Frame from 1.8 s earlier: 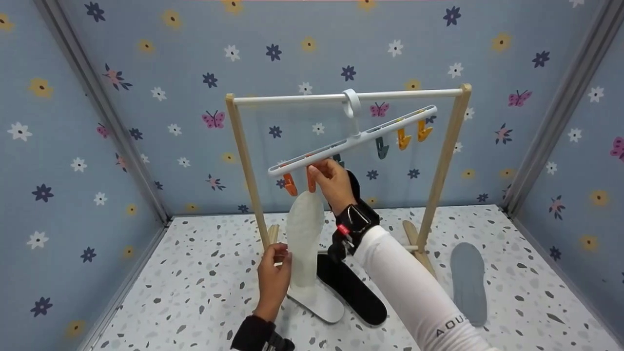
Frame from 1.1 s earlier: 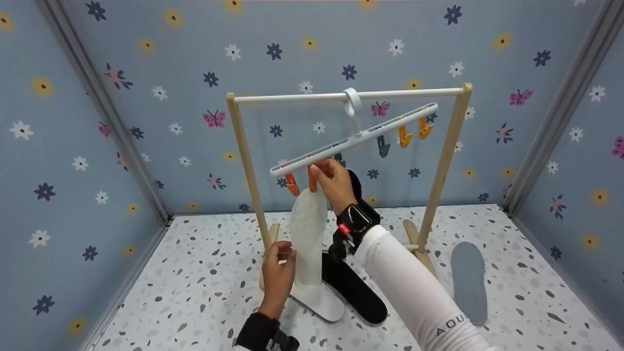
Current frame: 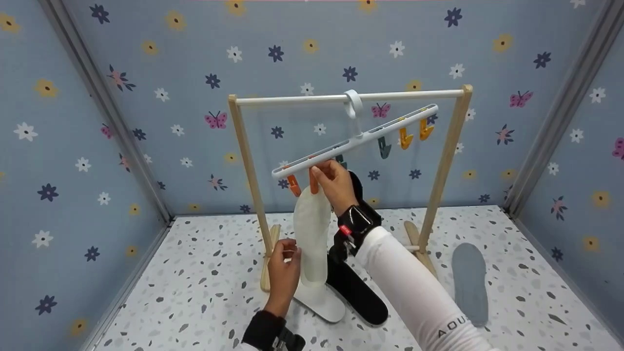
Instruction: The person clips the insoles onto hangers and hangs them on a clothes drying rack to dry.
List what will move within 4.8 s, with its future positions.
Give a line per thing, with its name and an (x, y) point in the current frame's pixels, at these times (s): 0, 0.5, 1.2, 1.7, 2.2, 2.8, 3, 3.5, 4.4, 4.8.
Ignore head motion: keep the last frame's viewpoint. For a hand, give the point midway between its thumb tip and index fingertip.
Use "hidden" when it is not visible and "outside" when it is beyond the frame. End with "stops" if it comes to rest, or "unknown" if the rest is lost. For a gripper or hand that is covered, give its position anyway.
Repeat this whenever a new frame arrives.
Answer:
cream insole: (311, 234) (312, 234) (313, 233) (315, 220) (317, 223) (309, 218) (309, 217) (308, 209) stops
left hand: (292, 240) (293, 240) (294, 240) (291, 245) (284, 255) (275, 264) (273, 266) (270, 270) (275, 278) (281, 281)
right hand: (306, 164) (306, 163) (305, 165) (306, 166) (308, 168) (307, 170) (307, 171) (314, 176) (322, 184) (322, 188)

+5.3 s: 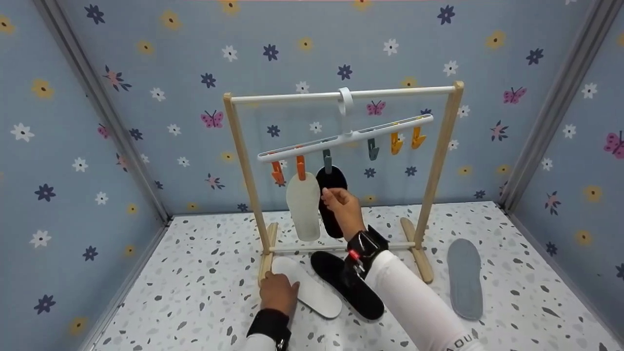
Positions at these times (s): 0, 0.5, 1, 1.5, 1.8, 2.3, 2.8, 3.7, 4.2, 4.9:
white insole: (308, 288) (307, 290) (306, 291) (305, 291) (302, 292) (296, 291) (293, 288) (291, 283) (290, 278) (287, 272)
left hand: (283, 279) (283, 276) (283, 271) (281, 268) (277, 266) (272, 264) (271, 261) (269, 257) (269, 254) (267, 251)
right hand: (316, 187) (315, 192) (315, 193) (313, 193) (309, 193) (302, 191) (292, 186) (282, 176) (278, 170) (276, 164)

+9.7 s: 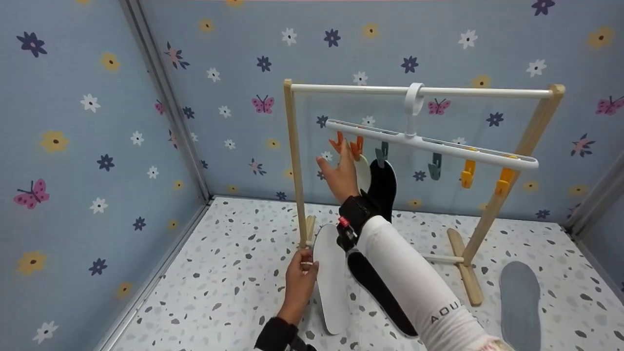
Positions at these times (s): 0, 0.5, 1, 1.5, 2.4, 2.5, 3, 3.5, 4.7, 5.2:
white insole: (331, 279) (331, 280) (331, 280) (331, 280) (333, 281) (333, 281) (332, 281) (332, 280) (334, 272) (331, 261)
left hand: (309, 252) (309, 253) (310, 253) (311, 253) (312, 254) (312, 254) (311, 254) (310, 253) (312, 247) (307, 237)
right hand: (325, 143) (324, 143) (325, 140) (324, 141) (320, 145) (319, 145) (314, 142) (315, 142) (320, 157) (320, 158)

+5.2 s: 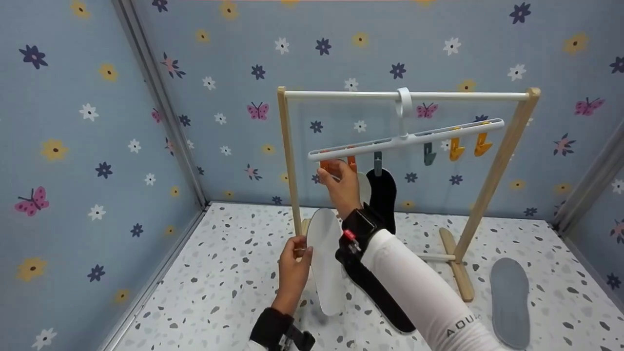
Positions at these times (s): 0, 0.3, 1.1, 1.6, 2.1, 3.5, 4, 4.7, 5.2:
white insole: (327, 261) (326, 258) (322, 251) (323, 247) (323, 245) (324, 242) (323, 242) stops
left hand: (303, 238) (302, 234) (299, 226) stops
right hand: (313, 162) (313, 162) (316, 165) (317, 164) (319, 164) (320, 168) (321, 171) (337, 185) (347, 220)

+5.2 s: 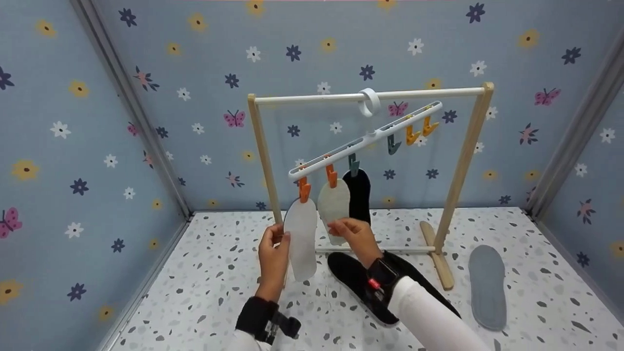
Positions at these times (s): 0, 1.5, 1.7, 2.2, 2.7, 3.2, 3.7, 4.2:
black insole: (359, 286) (363, 287) (363, 287) (365, 288) (364, 294) (373, 297) (391, 291) (395, 288)
left hand: (281, 225) (285, 255) (288, 260) (296, 264) (302, 264) (313, 260) (328, 254) (349, 224)
right hand: (325, 220) (365, 282) (367, 286) (370, 288) (369, 294) (379, 302) (395, 301) (399, 297)

